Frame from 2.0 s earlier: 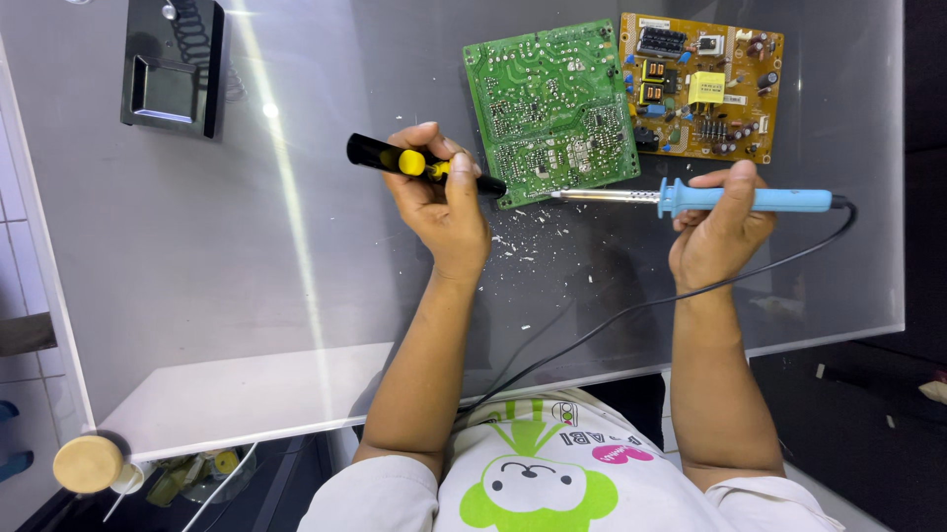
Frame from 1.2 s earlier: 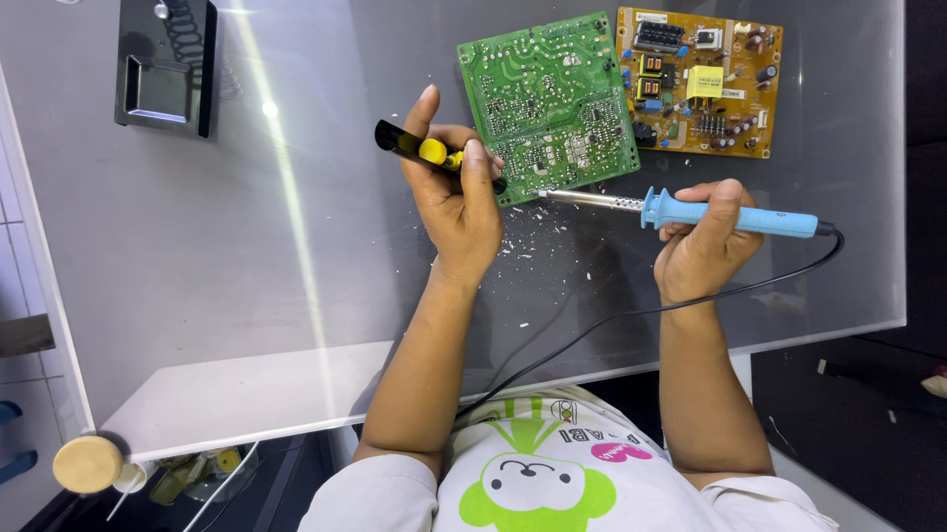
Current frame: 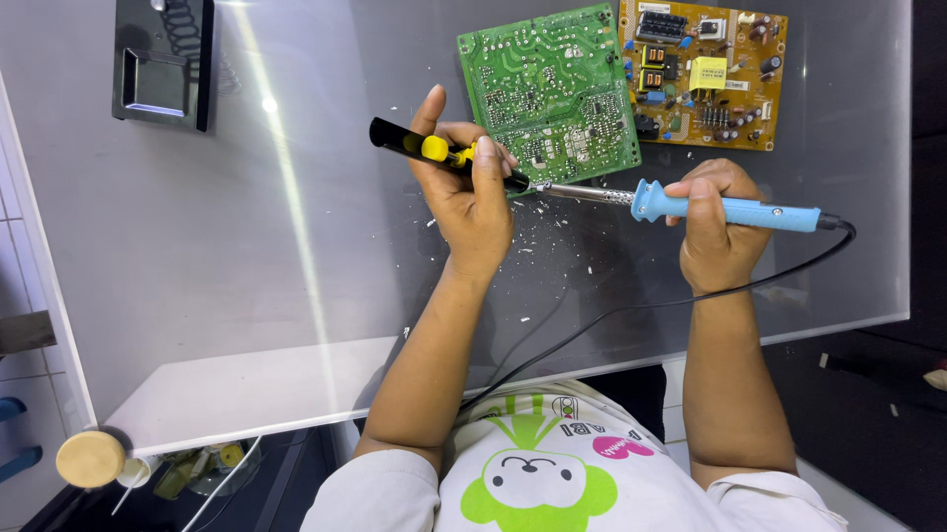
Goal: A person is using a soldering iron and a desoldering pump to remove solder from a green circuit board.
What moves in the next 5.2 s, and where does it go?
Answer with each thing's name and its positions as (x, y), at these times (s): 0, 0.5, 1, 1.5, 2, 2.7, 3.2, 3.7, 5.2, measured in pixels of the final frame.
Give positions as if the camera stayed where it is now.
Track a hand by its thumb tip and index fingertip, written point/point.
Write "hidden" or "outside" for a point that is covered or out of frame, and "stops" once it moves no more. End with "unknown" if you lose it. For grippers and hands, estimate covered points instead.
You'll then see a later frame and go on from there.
blue soldering iron: (678, 205) (708, 213) (678, 224) (708, 201) (677, 208) (711, 194) (751, 202) (767, 206) (660, 231)
black and yellow desoldering pump: (453, 157) (491, 169) (399, 177) (386, 181) (372, 185) (412, 70) (454, 14) (484, 103) (401, 76)
green circuit board: (549, 99) (549, 99) (549, 99) (549, 99) (549, 99) (549, 99) (571, 72) (609, 71) (540, 103)
left hand: (483, 141)/(437, 98) (523, 163)/(506, 126) (320, 180)/(425, 200) (318, 151)/(404, 175) (329, 170)/(315, 135) (446, 80)/(433, 56) (497, 19)/(484, 9) (514, 95)/(511, 80) (415, 92)/(394, 44)
right hand: (700, 177)/(673, 195) (764, 196)/(719, 206) (718, 199)/(682, 213) (761, 201)/(728, 191) (727, 212)/(695, 204) (767, 206)/(729, 192) (815, 220)/(769, 200) (835, 227)/(788, 205) (702, 222)/(673, 223)

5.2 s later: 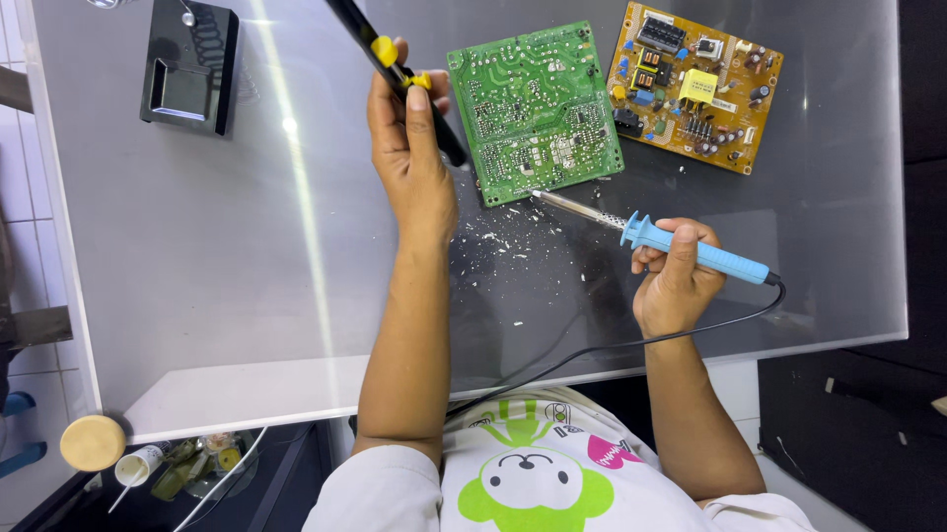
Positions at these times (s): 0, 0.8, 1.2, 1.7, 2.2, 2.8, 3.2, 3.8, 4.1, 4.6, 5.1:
blue soldering iron: (651, 236) (646, 239) (642, 245) (629, 255) (623, 260) (675, 245) (654, 256) (644, 256) (644, 256) (641, 256) (624, 260)
black and yellow desoldering pump: (402, 81) (411, 129) (428, 132) (436, 132) (448, 133) (480, 139) (424, 149) (424, 120) (405, 168) (381, 160) (383, 146)
left hand: (414, 96)/(397, 52) (417, 124)/(435, 102) (459, 128)/(446, 100) (468, 131)/(458, 102) (467, 134)/(472, 104) (507, 150)/(511, 118) (372, 176)/(469, 153) (434, 127)/(442, 99) (320, 200)/(443, 181) (358, 149)/(372, 133) (357, 139)/(385, 104)
right hand: (690, 228)/(664, 230) (682, 231)/(659, 232) (664, 234)/(650, 239) (640, 251)/(636, 254) (629, 263)/(630, 261) (708, 249)/(690, 238) (685, 254)/(666, 249) (671, 254)/(652, 249) (667, 256)/(651, 254) (665, 255)/(649, 252) (640, 260)/(629, 255)

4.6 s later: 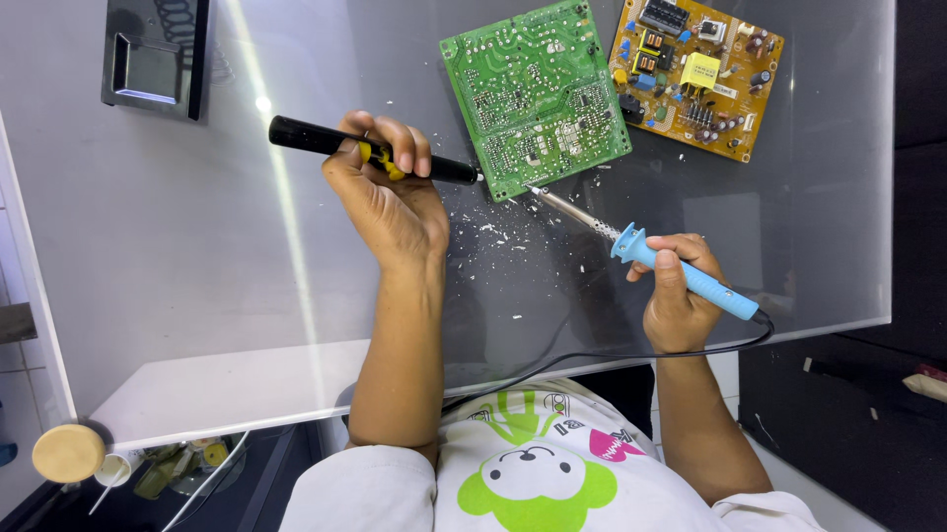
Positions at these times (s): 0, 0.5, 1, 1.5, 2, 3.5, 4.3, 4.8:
blue soldering iron: (642, 250) (627, 256) (621, 260) (619, 262) (636, 255) (636, 262) (638, 249) (637, 253)
black and yellow desoldering pump: (376, 152) (380, 137) (419, 129) (432, 129) (460, 128) (405, 155) (428, 149) (448, 149)
left hand: (352, 141)/(366, 122) (352, 130)/(381, 91) (444, 129)/(427, 81) (461, 132)/(443, 84) (488, 126)/(473, 83) (367, 139)/(398, 130) (437, 128)/(433, 115) (468, 135)/(454, 114)
right hand: (667, 249)/(651, 246) (644, 255)/(632, 250) (628, 263)/(626, 257) (624, 266)/(622, 261) (660, 254)/(647, 250) (656, 262)/(642, 257) (647, 235)/(638, 236) (649, 247)/(642, 245)

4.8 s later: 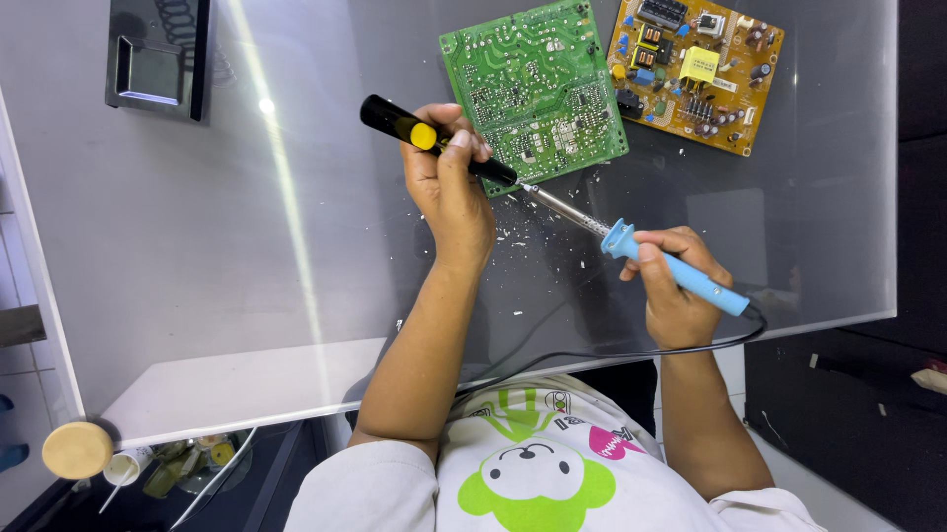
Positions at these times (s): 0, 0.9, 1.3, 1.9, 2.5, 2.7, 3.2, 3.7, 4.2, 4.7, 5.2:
blue soldering iron: (635, 248) (673, 237) (674, 237) (647, 234) (678, 225) (656, 219) (689, 218) (686, 217) (689, 216) (661, 204) (645, 193)
black and yellow desoldering pump: (444, 146) (390, 167) (393, 169) (414, 169) (426, 152) (439, 158) (438, 151) (440, 151) (458, 191) (426, 142) (384, 65)
left hand: (464, 132)/(450, 111) (284, 130)/(354, 169) (334, 137)/(342, 116) (366, 126)/(382, 105) (452, 119)/(445, 112) (470, 128)/(464, 120) (468, 118)/(462, 106) (474, 117)/(464, 107) (520, 202)/(470, 112) (473, 134)/(412, 74) (415, 54)/outside
right hand: (647, 243)/(640, 241) (718, 240)/(688, 227) (727, 255)/(692, 229) (652, 272)/(658, 241) (737, 226)/(692, 207) (707, 212)/(665, 202) (738, 215)/(702, 204) (737, 213)/(700, 202) (740, 213)/(701, 202) (709, 198)/(669, 196) (699, 183)/(655, 187)

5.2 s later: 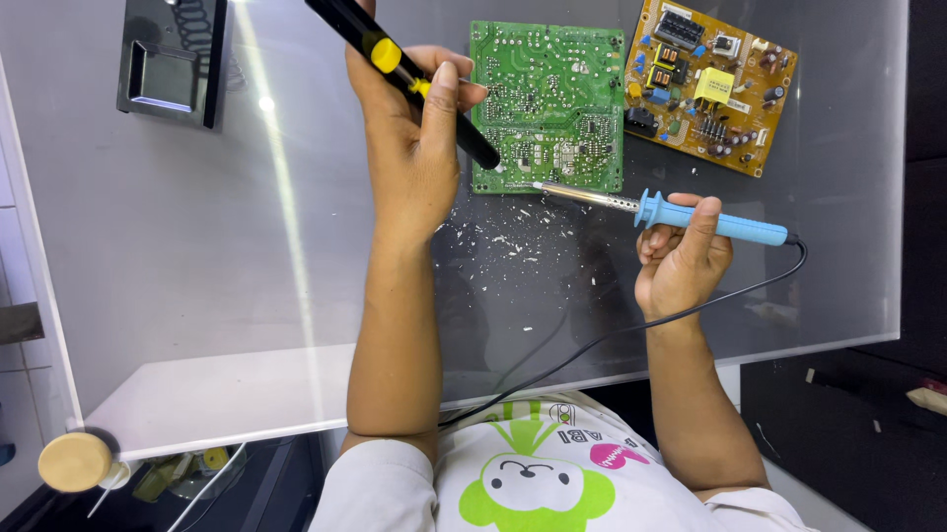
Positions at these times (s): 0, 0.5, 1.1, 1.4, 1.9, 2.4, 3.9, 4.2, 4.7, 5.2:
blue soldering iron: (661, 211) (663, 213) (662, 216) (665, 217) (661, 222) (650, 234) (666, 251) (663, 249) (664, 245) (657, 245)
black and yellow desoldering pump: (410, 80) (412, 61) (436, 68) (445, 78) (451, 74) (466, 80) (418, 125) (395, 126) (403, 120) (412, 115)
left hand: (443, 69)/(378, 8) (445, 49)/outside (467, 57)/outside (481, 70)/outside (483, 73)/outside (496, 81)/(448, 10) (318, 88)/(442, 161) (245, 93)/(411, 162) (369, 89)/(393, 72) (382, 82)/(419, 80)
right hand: (717, 203)/(671, 205) (716, 205)/(672, 207) (702, 204)/(671, 209) (694, 204)/(670, 205) (678, 213)/(666, 212) (667, 236)/(657, 230) (703, 249)/(676, 242) (698, 245)/(674, 240) stops

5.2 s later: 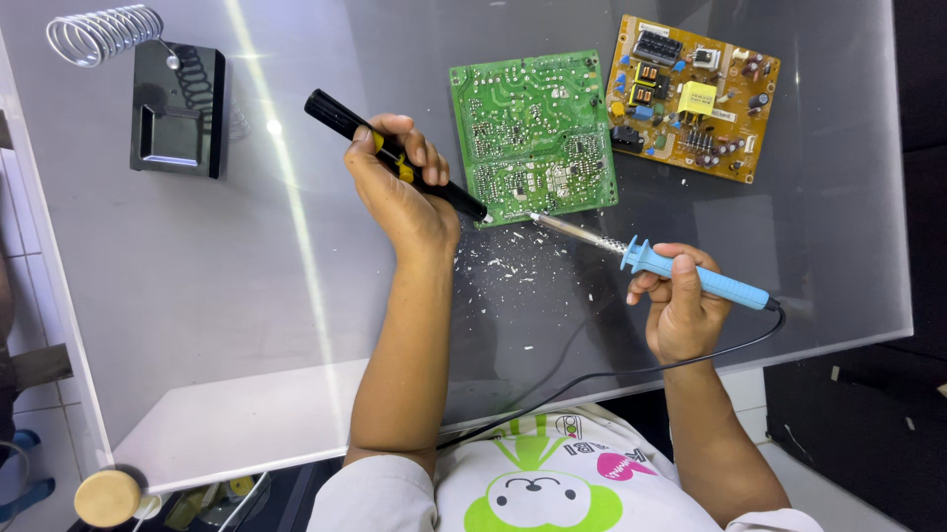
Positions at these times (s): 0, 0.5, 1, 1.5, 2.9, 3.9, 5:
blue soldering iron: (651, 260) (649, 263) (649, 268) (645, 269) (644, 255) (662, 250) (635, 272)
black and yellow desoldering pump: (398, 158) (403, 157) (412, 156) (436, 154) (455, 149) (503, 136) (410, 164)
left hand: (367, 131)/(403, 126) (379, 131)/(413, 128) (391, 131)/(424, 127) (458, 132)/(449, 118) (482, 141)/(465, 110) (535, 147)/(521, 102) (384, 141)/(409, 144)
right hand: (686, 258)/(663, 250) (677, 262)/(658, 250) (670, 266)/(655, 257) (658, 269)/(648, 261) (646, 250)/(640, 245) (698, 246)/(672, 242) (663, 272)/(646, 260)

